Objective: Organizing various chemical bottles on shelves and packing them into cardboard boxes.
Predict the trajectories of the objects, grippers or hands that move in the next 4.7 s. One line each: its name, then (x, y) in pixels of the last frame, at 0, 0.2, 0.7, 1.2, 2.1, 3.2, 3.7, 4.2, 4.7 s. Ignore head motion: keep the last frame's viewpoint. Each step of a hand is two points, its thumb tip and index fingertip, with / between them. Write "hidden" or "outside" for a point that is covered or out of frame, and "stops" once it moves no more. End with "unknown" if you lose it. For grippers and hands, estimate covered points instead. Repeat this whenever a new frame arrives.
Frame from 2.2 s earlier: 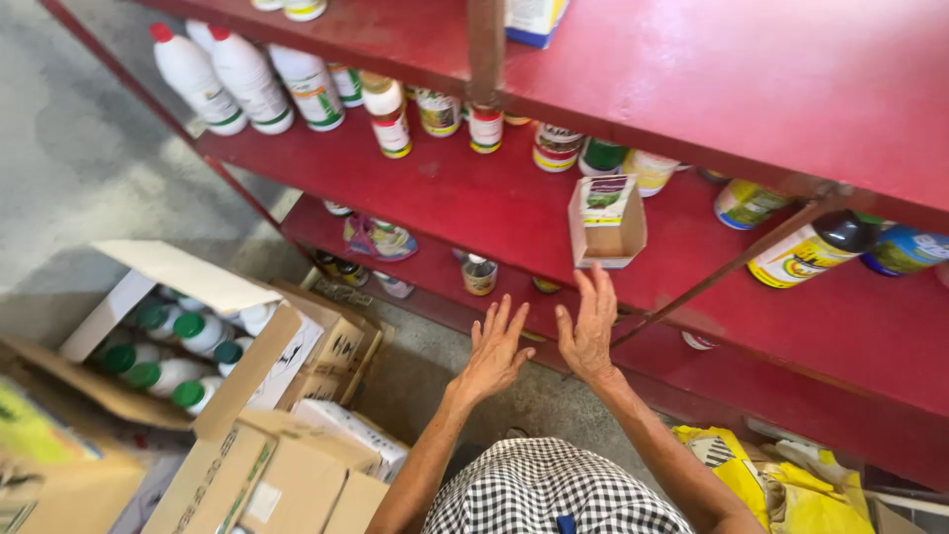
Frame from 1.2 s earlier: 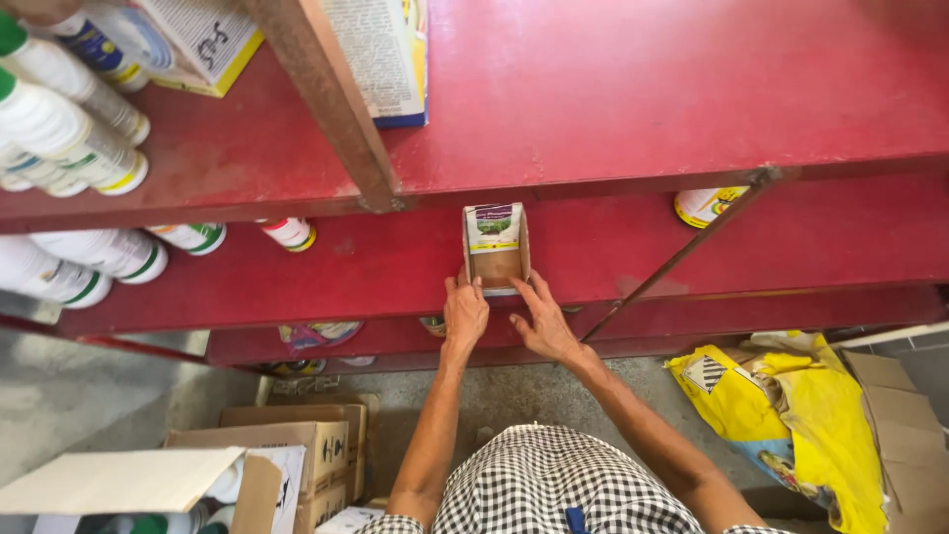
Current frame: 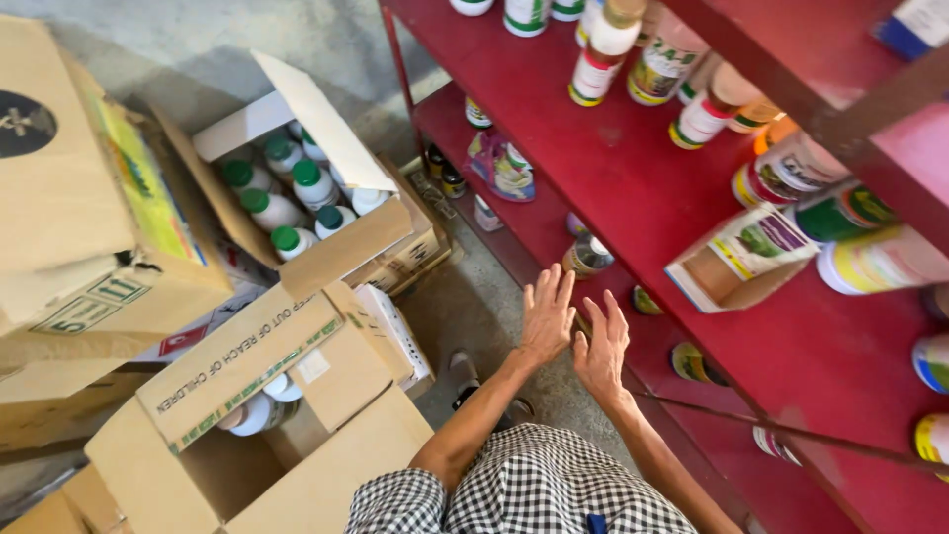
pink and blue cloth: (501, 166) (501, 166) (501, 166) (501, 166) (458, 212) (638, 154) (578, 135) (639, 129) (525, 39)
white Gold Rush bottle with gold cap: (603, 53) (603, 53) (603, 53) (603, 53) (603, 53) (603, 53) (598, 45) (570, 34) outside
left hand: (574, 310)/(568, 271) (520, 310)/(511, 271) (464, 272)/(449, 236) (465, 241)/(444, 213) (473, 212)/(436, 188) (584, 178)/(579, 136) (595, 60)/(568, 7) (573, 47)/(557, 2) (435, 3)/outside
right hand: (578, 336)/(589, 300) (536, 318)/(533, 284) (482, 238)/(482, 213) (482, 179)/(478, 155) (470, 180)/(464, 177) (630, 160)/(671, 128) (562, 140)/(568, 116) (589, 118)/(622, 99) (513, 45)/(515, 19)

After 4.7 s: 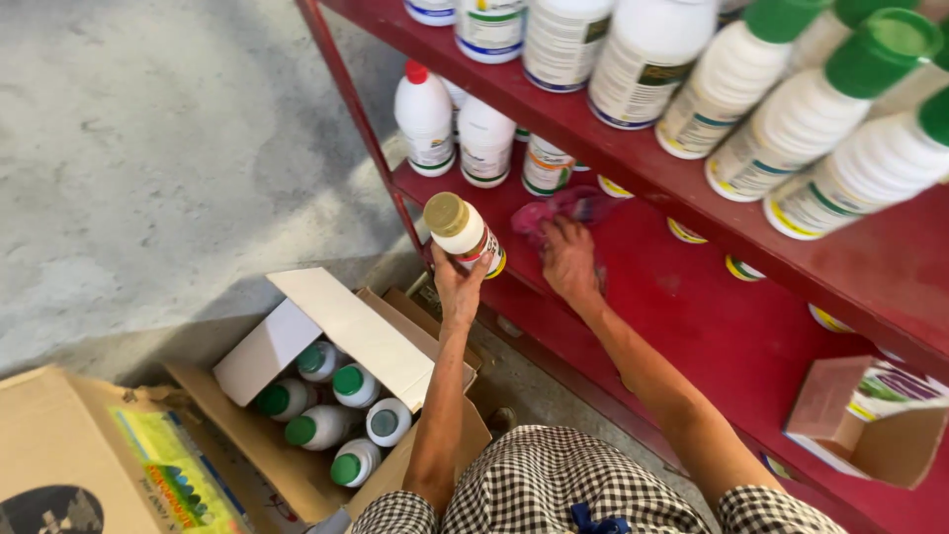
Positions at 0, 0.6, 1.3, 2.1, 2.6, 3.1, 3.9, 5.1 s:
pink and blue cloth: (556, 217) (482, 192) (682, 314) (719, 341) (719, 341) (719, 341) (719, 341) (750, 316)
white Gold Rush bottle with gold cap: (466, 236) (423, 243) (593, 235) (671, 218) (659, 218) (657, 217) (678, 196) (760, 250)
white Karate bottle with blue label: (614, 187) (614, 187) (614, 187) (614, 187) (635, 180) (626, 180) (645, 193) (645, 193)
left hand: (489, 252)/(454, 226) (452, 260)/(415, 234) (604, 260)/(580, 217) (638, 214)/(620, 169) (657, 187)/(615, 149) (629, 206)/(594, 176) (645, 235)/(636, 210) (717, 342)/(718, 303)
right hand: (558, 243)/(555, 217) (478, 216)/(475, 182) (679, 355)/(673, 327) (667, 265)/(704, 236) (635, 239)/(680, 227) (625, 246)/(669, 231) (644, 235)/(676, 233) (722, 371)/(731, 342)

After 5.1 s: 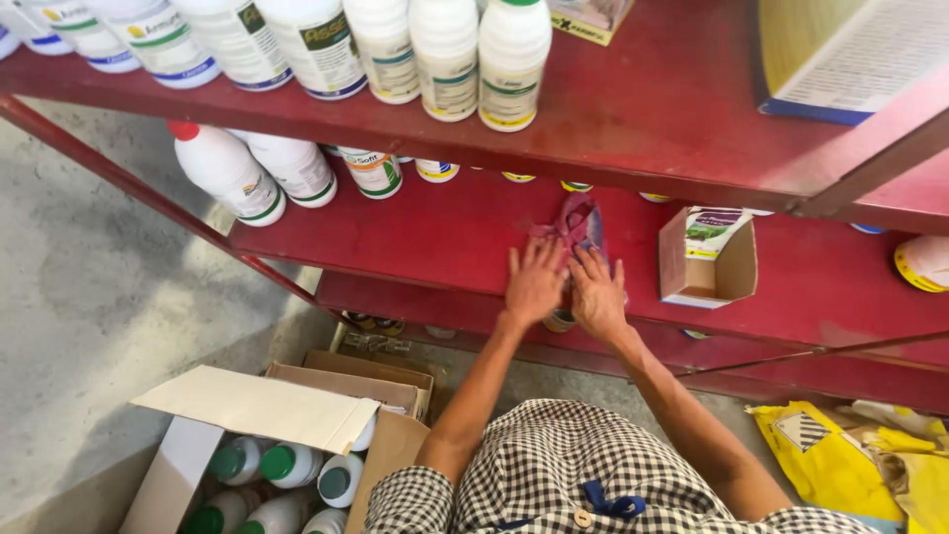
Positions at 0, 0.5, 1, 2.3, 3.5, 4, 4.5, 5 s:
pink and blue cloth: (577, 230) (634, 240) (622, 259) (529, 220) (603, 264) stops
white bottle with gold cap and red label: (575, 187) (575, 187) hidden (509, 228) (496, 220) (482, 216) (475, 209) (479, 180)
left hand: (563, 267)/(548, 231) (605, 211)/(566, 181) (581, 170)/(568, 161) (519, 261)/(481, 229) (507, 258)/(472, 227) (463, 253)/(442, 230) (473, 253)/(449, 225) (470, 235)/(449, 208)
right hand: (578, 289)/(573, 260) (634, 287)/(631, 255) (625, 300)/(628, 285) (537, 198)/(523, 188) (611, 249)/(622, 221) (494, 278)/(509, 228) (485, 286)/(501, 227) (477, 252)/(492, 209)

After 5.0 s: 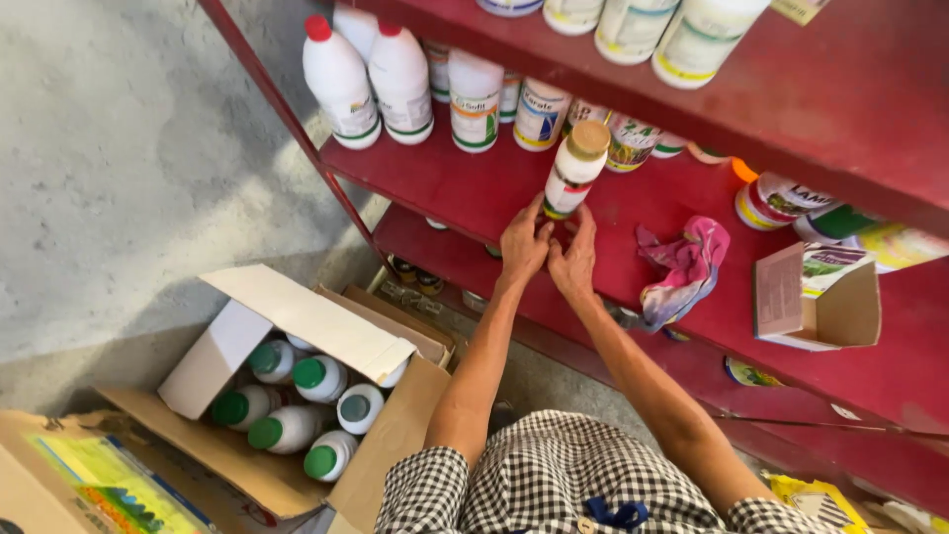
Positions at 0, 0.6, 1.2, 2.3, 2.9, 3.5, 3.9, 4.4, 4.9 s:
small open cardboard display box with sachets: (817, 297) (817, 297) (817, 297) (784, 312) (872, 339) (888, 373) (883, 406) outside outside
pink and blue cloth: (682, 270) (682, 270) (682, 270) (639, 236) (756, 288) (822, 329) (868, 357) stops
white bottle with gold cap and red label: (574, 171) (568, 150) (567, 172) stops
left hand: (551, 222)/(537, 191) (541, 218)/(541, 172) (555, 228)/(547, 191) (654, 238)/(648, 204) (754, 323)/(750, 278) (781, 383)/(788, 352) (768, 350)/(763, 325) (867, 466)/(845, 413) outside
right hand: (554, 240)/(581, 201) (553, 224)/(579, 176) (571, 234)/(592, 193) (756, 365)/(782, 341) (848, 384)/(865, 376) (894, 448)/(914, 431) (894, 486)/(913, 468) outside outside

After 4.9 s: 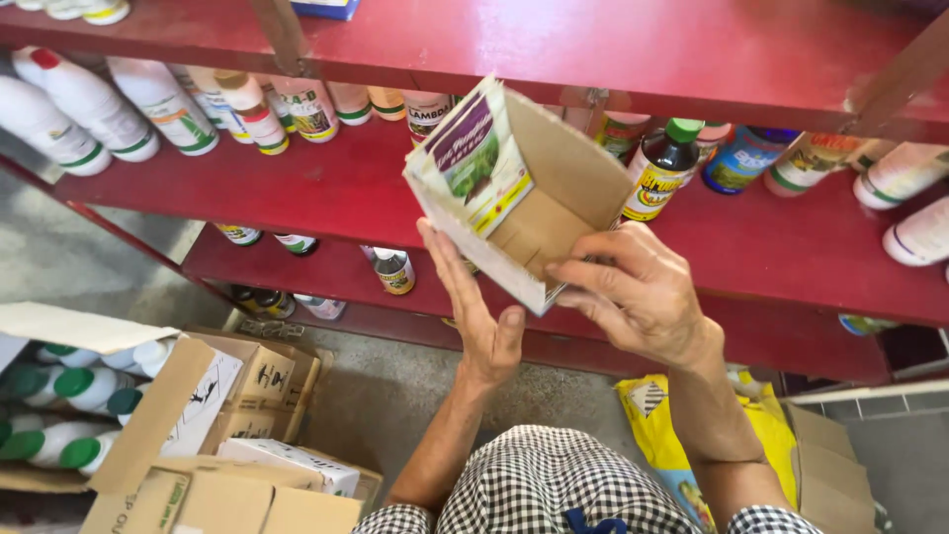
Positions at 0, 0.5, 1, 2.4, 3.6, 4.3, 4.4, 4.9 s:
small open cardboard display box with sachets: (516, 193) (696, 7) (710, 50) (718, 17) stops
pink and blue cloth: (482, 197) (482, 197) (482, 197) (504, 336) (876, 305) (839, 283) (853, 283) (837, 257)
left hand: (515, 314)/(436, 233) (657, 144)/(608, 54) (677, 123)/(683, 46) (508, 346)/(505, 323) (712, 313)/(724, 290) (754, 319)/(760, 288) (771, 319)/(778, 291) (789, 329)/(800, 306)
right hand: (562, 303)/(559, 271) (682, 111)/(704, 68) (731, 75)/(768, 9) (514, 335)/(499, 316) (935, 295)/(942, 273) (837, 294)/(837, 259) (860, 291)/(854, 262) (881, 235)/(913, 203)

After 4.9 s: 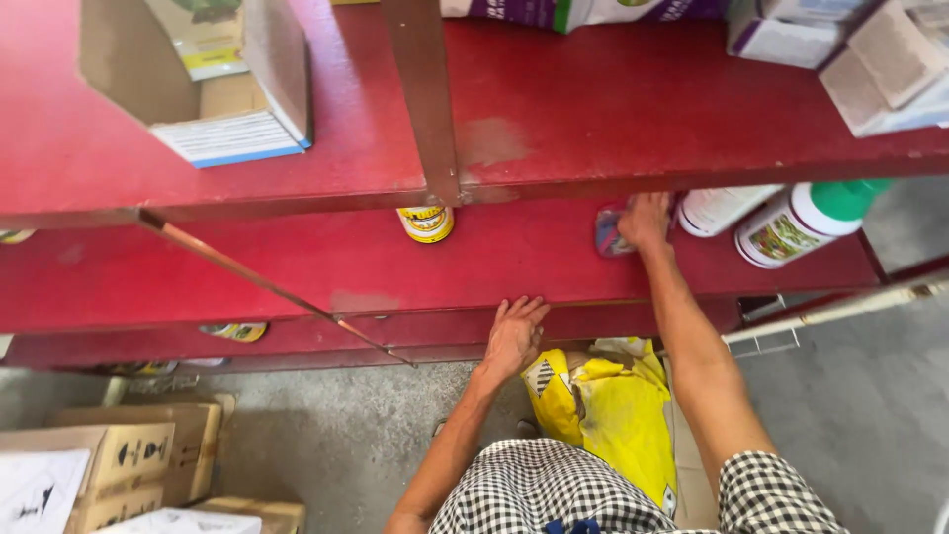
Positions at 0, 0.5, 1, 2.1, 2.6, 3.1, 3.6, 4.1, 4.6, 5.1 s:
pink and blue cloth: (614, 228) (522, 256) (328, 268) (315, 259) stops
dark bottle with yellow label: (426, 223) (426, 223) (426, 223) (417, 214) (379, 215) (369, 219) (360, 214) stops
left hand: (537, 331)/(545, 305) (496, 317)/(501, 298) (341, 357)/(339, 336) (371, 309)/(379, 288) (373, 277)/(346, 246) (385, 270)/(347, 230) (393, 297)/(380, 254) (383, 325)/(372, 282) (415, 331)/(396, 299) (417, 335)/(405, 302)
right hand: (629, 208)/(646, 174) (522, 302)/(505, 270) (326, 288)/(309, 274) (398, 236)/(436, 190) (377, 237)/(407, 194) (377, 241)/(408, 195) (392, 289)/(407, 254) (377, 325)/(393, 289) (408, 334)/(414, 299) (417, 335)/(427, 295)

